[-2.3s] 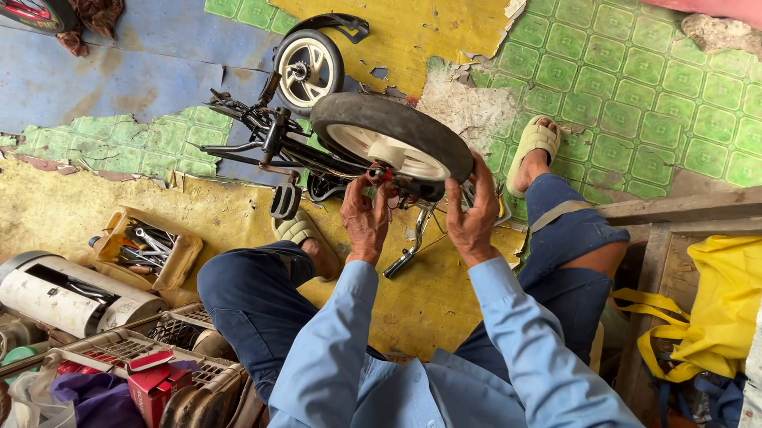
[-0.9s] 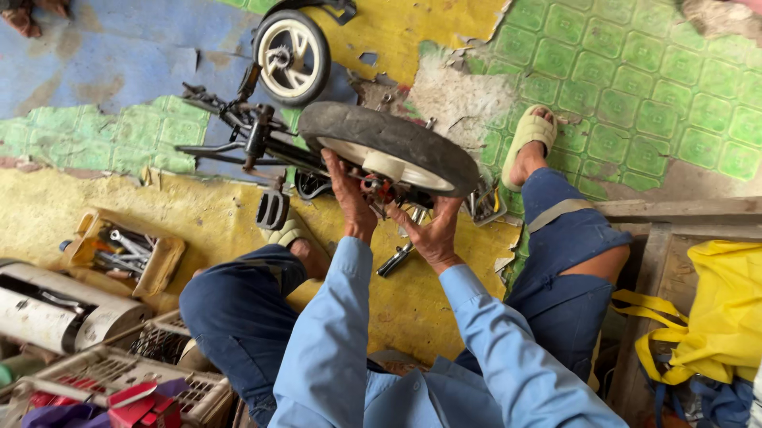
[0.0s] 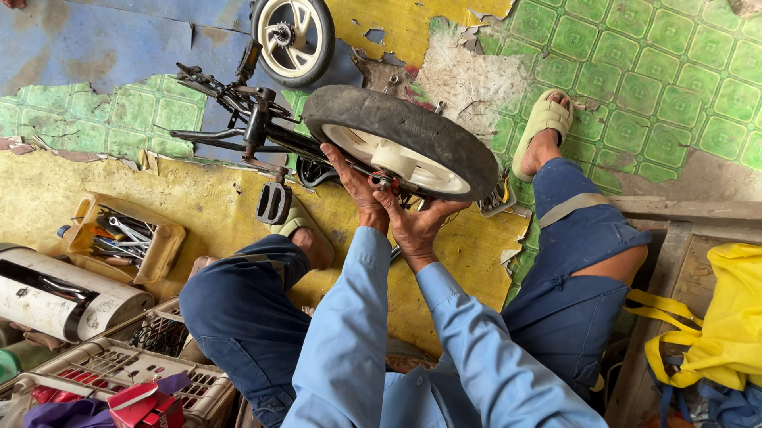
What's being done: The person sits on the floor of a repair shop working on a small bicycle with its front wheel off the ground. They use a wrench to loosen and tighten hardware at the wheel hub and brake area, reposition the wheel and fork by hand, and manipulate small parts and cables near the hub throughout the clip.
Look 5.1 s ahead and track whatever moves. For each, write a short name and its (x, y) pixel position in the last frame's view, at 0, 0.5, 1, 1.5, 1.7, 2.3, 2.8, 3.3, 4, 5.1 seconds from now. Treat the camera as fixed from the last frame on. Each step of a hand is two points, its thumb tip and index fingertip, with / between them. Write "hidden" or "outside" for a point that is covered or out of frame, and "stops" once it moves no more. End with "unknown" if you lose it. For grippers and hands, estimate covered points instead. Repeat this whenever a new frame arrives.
left hand: (339, 153)/(317, 135) (332, 150)/(317, 132) (330, 149)/(362, 155) (364, 179)/(374, 176) (382, 180)/(382, 173) (385, 178)/(383, 170) (387, 178)/(383, 171) (393, 180)/(385, 173) (399, 181)/(388, 172) (399, 184)/(388, 170)
right hand: (378, 192)/(466, 174) (379, 191)/(468, 179) (416, 196)/(484, 174) (451, 206)/(483, 177) (462, 194)/(488, 160) (454, 188)/(474, 163) (443, 189)/(467, 165) (452, 194)/(483, 165) (444, 190)/(463, 166) (440, 196)/(462, 170)

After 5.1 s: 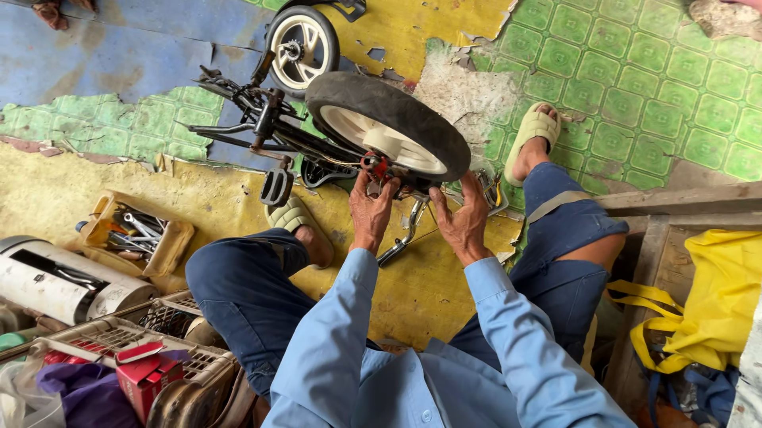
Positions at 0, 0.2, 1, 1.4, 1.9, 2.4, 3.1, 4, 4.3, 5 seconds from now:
small black bicycle with red fork and white-spoked front wheel: (358, 139) (357, 139) (346, 142) (348, 130) (362, 116) (357, 117) (354, 115) (351, 115) (352, 119) (359, 122)
left hand: (395, 179)/(385, 167) (390, 181)/(381, 171) (387, 207)/(384, 204) (388, 199)/(382, 193) (398, 204)/(390, 178) (397, 207)/(387, 178) (395, 209)/(383, 177) (389, 211)/(381, 179) (391, 210)/(385, 180) (397, 211)/(389, 185)
right hand: (432, 188)/(452, 164) (426, 193)/(451, 166) (390, 257)/(402, 246) (402, 262)/(411, 248) (397, 285)/(402, 265) (388, 300)/(388, 281) unknown

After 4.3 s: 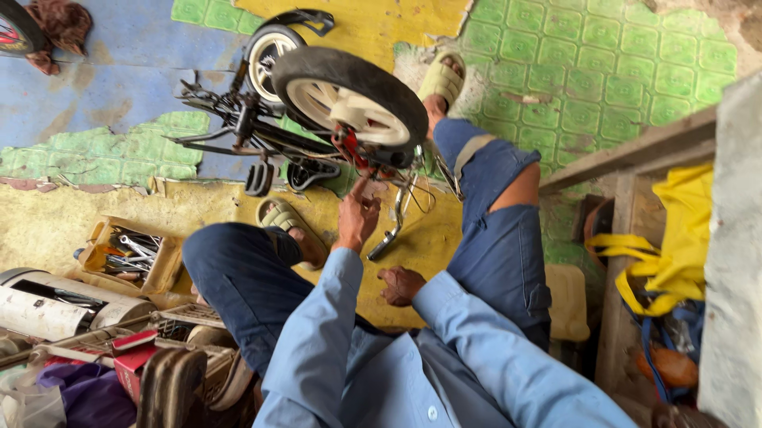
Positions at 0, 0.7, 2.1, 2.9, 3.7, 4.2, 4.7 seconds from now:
small black bicycle with red fork and white-spoked front wheel: (327, 118) (334, 119) (335, 141) (336, 166) (325, 190) (330, 157) (325, 129)
left hand: (376, 201)/(366, 173) (381, 199)/(370, 176) (386, 191)/(375, 190) (366, 220)/(366, 232) (360, 235)/(358, 247) (368, 204)/(359, 214) (358, 184)/(361, 189)
right hand: (378, 293)/(376, 273) (421, 158)/(454, 127) (417, 160)/(430, 128) (412, 172)/(426, 138) (446, 183)/(426, 180) (407, 200)/(409, 187) (406, 244)/(407, 243)

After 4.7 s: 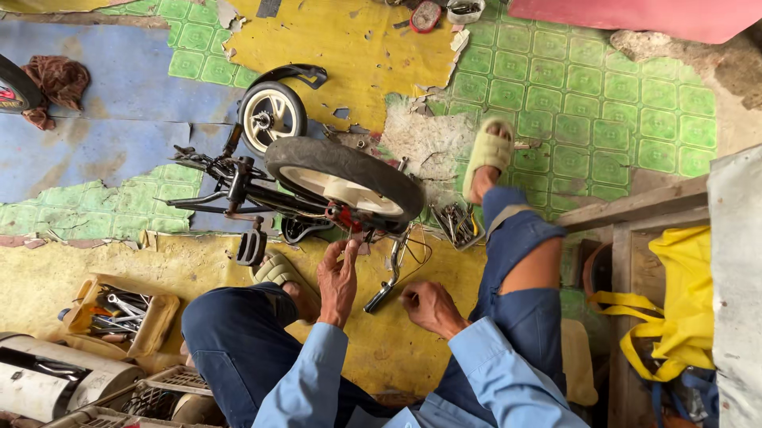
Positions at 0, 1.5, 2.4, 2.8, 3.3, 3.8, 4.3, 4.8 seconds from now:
small black bicycle with red fork and white-spoked front wheel: (319, 188) (313, 198) (313, 206) (312, 203) (311, 203) (310, 202) (300, 210) (299, 214)
left hand: (353, 242)/(356, 245) (343, 239)/(350, 254) (340, 242)/(348, 255) (339, 242)/(347, 258) (342, 241)/(347, 259) (335, 242)/(344, 257) (349, 266)/(345, 266) (357, 263)/(355, 262)
right hand: (403, 299)/(404, 297) (362, 242)/(360, 250) (374, 246)/(365, 256) (363, 247)/(363, 254) (362, 245)/(365, 254) (367, 256)/(368, 258) (396, 273)/(414, 258) (390, 274)/(398, 267)

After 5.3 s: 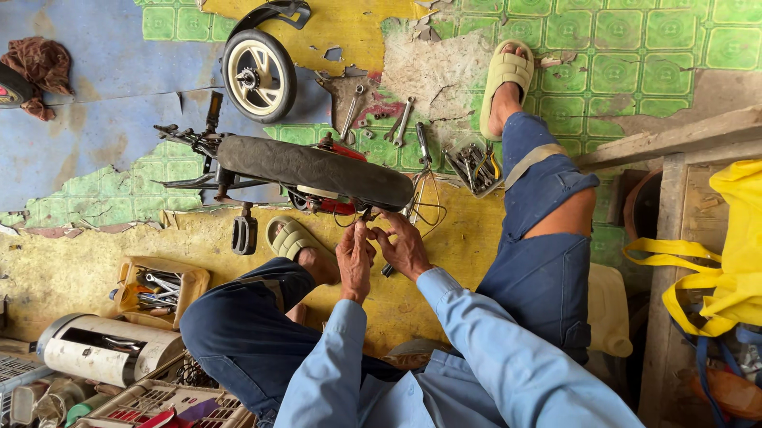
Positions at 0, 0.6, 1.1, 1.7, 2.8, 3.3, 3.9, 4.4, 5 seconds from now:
small black bicycle with red fork and white-spoked front wheel: (305, 176) (307, 173) (306, 167) (306, 161) (304, 162) (309, 160) stops
left hand: (358, 225)/(370, 227) (372, 226)/(367, 218) (355, 207)/(356, 211) (363, 203)/(359, 201) (368, 205)/(356, 182) (363, 204)/(358, 183) (363, 206)/(359, 182) (365, 208)/(360, 183) (370, 208)/(360, 178)
right hand: (375, 228)/(374, 203) (407, 203)/(402, 198) (412, 189)/(417, 164) (406, 190)/(416, 157) (403, 193)/(420, 152) (413, 199)/(431, 161) (412, 198)/(427, 162) (408, 194)/(416, 163) (402, 193)/(412, 161)

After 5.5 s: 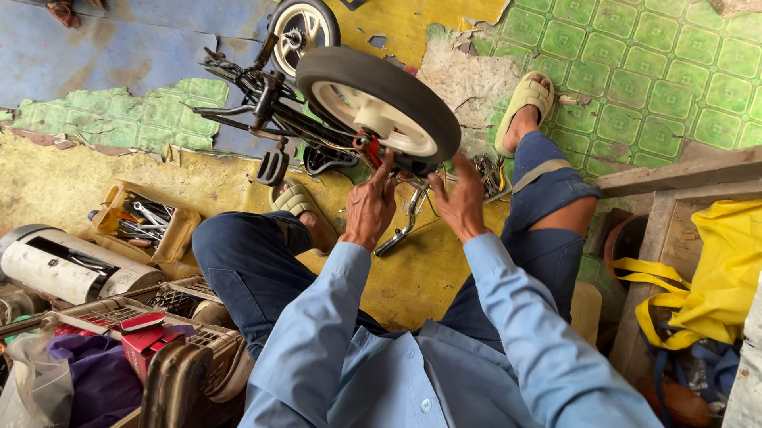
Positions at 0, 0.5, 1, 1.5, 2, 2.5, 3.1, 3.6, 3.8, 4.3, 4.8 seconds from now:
left hand: (391, 183)/(389, 148) (390, 183)/(388, 151) (390, 181)/(390, 149) (390, 184)/(389, 152) (389, 184)/(389, 152) (388, 184)/(388, 152) (386, 187)/(373, 158) (378, 180)/(370, 168) (369, 184)/(365, 182) (375, 197)/(373, 196) (378, 197)/(376, 194)
right hand: (432, 171)/(444, 144) (429, 162)/(460, 122) (434, 177)/(462, 145) (439, 142)/(461, 107) (460, 175)/(470, 158) (443, 176)/(445, 155) (453, 183)/(461, 166) (448, 161)/(469, 125) (446, 183)/(453, 166) (393, 195)/(395, 184) (392, 201)/(397, 190)

